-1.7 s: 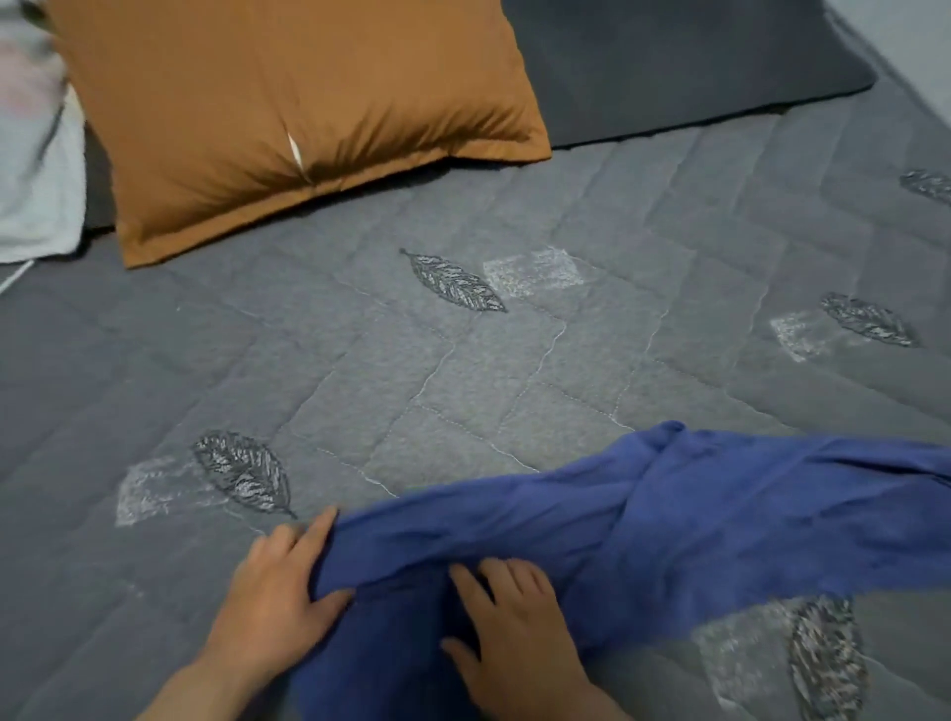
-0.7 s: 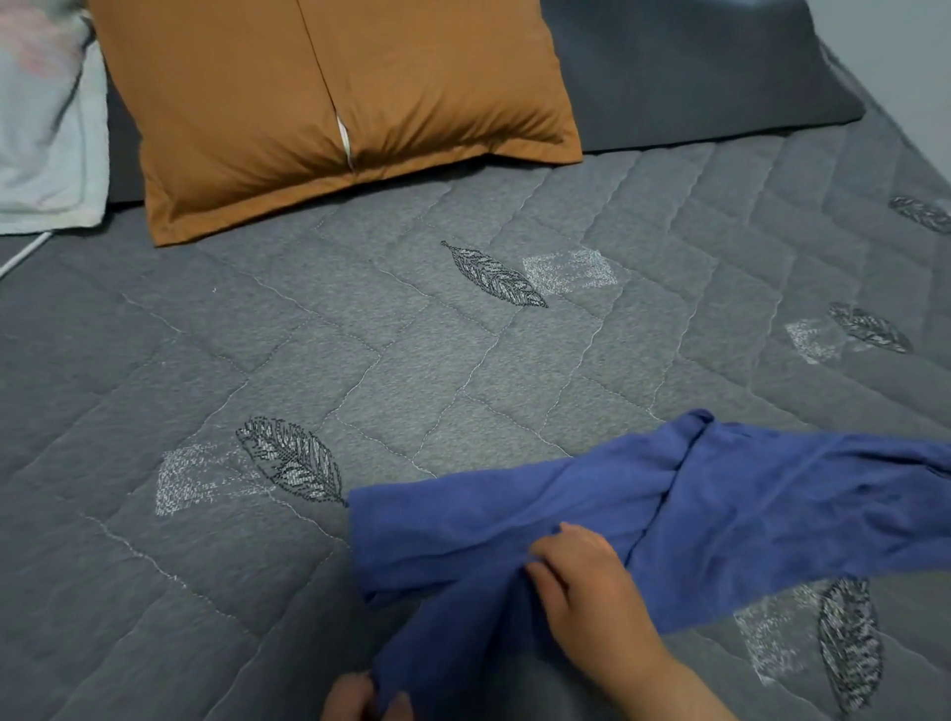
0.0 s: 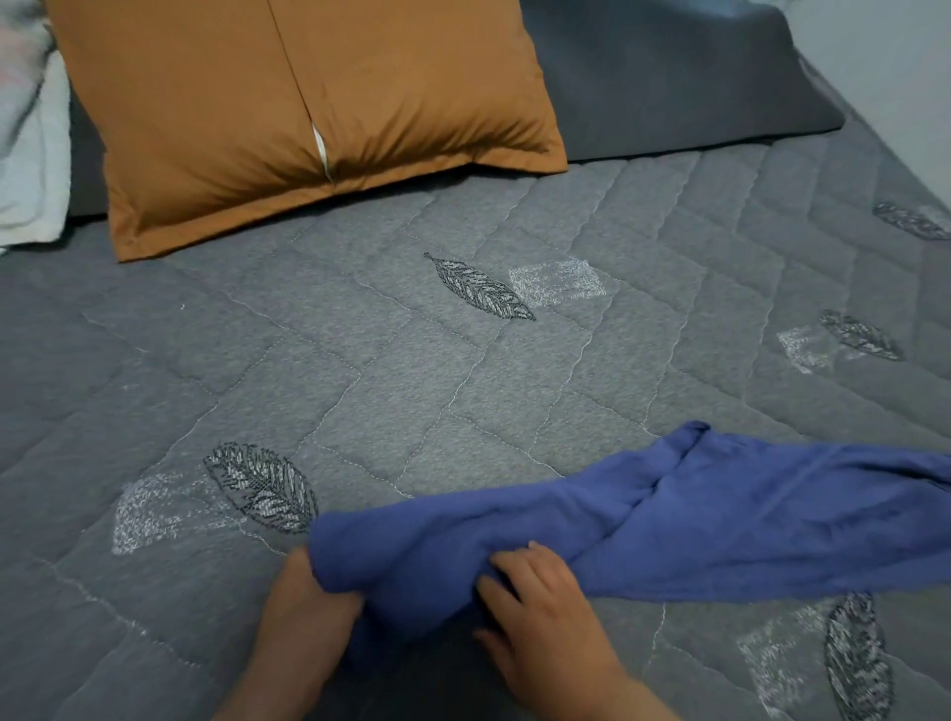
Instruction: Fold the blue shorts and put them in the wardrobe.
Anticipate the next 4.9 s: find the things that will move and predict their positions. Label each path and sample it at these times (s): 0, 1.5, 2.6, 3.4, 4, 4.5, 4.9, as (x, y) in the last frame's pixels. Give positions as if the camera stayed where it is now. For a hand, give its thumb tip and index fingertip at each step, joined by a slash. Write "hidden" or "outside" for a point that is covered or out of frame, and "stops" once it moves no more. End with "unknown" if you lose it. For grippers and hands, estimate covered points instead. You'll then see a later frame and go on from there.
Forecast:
blue shorts: (624, 528) (808, 493) (801, 512) (730, 535) (714, 554) hidden hidden
left hand: (366, 596)/(351, 557) (817, 560)/(786, 469) (792, 506)/(771, 477) (747, 513)/(706, 500) (697, 550)/(616, 502) unknown
right hand: (486, 623)/(484, 587) (900, 475)/(889, 468) (881, 504)/(886, 486) (764, 521)/(777, 528) (818, 514)/(818, 497) unknown

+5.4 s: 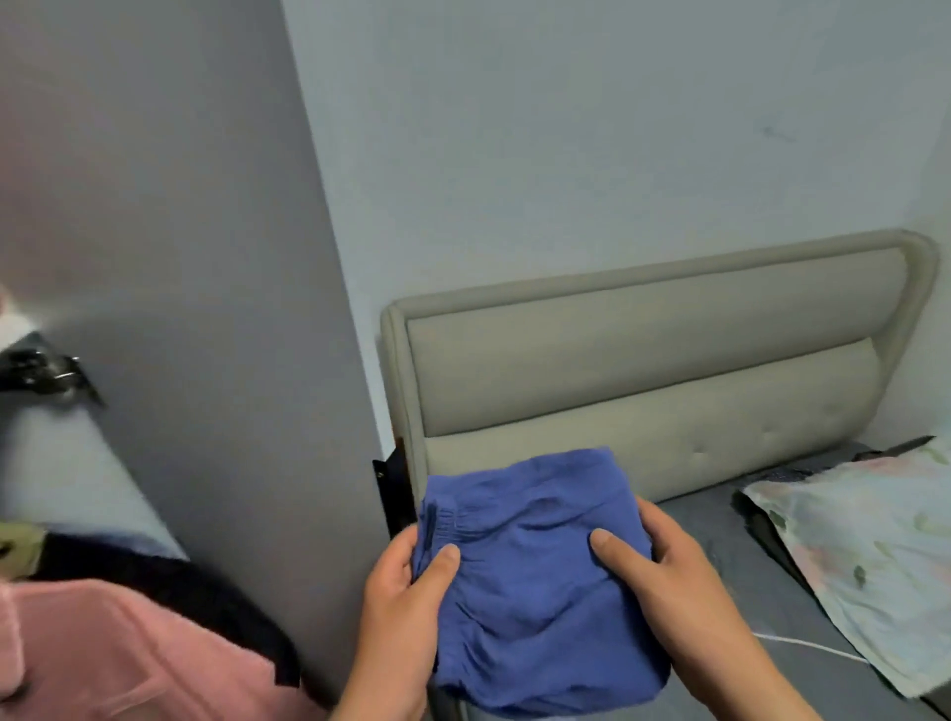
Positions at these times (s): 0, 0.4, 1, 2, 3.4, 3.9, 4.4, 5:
blue shorts: (535, 583) (329, 492) outside outside outside stops
grey wardrobe door with black handle: (201, 327) (201, 327) (201, 327) (201, 327) (201, 327) (201, 327) (201, 327) (219, 380)
left hand: (456, 553)/(461, 525) (170, 479)/(163, 443) outside outside outside unknown
right hand: (594, 538)/(586, 506) (391, 436)/(375, 378) outside outside outside (5, 517)/outside outside (423, 584)/(412, 588)

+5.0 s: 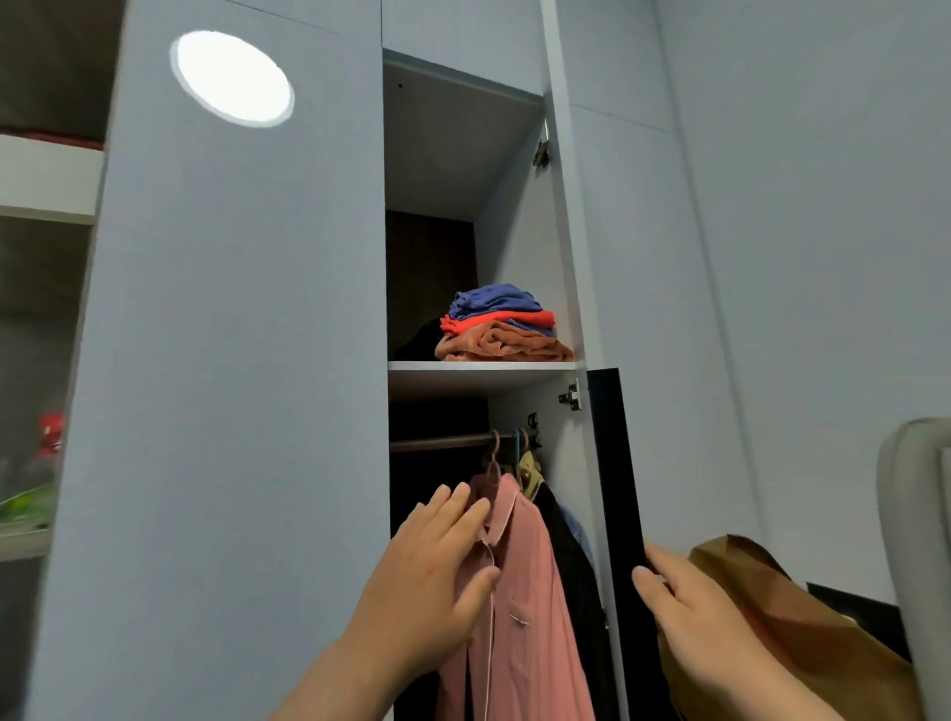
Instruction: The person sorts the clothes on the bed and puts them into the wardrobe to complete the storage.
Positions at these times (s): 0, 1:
grey wardrobe door with black handle: (590, 364) (519, 410)
left hand: (501, 558)/(490, 476) (331, 615)/(330, 577)
right hand: (629, 567)/(607, 543) (407, 555)/(420, 566)

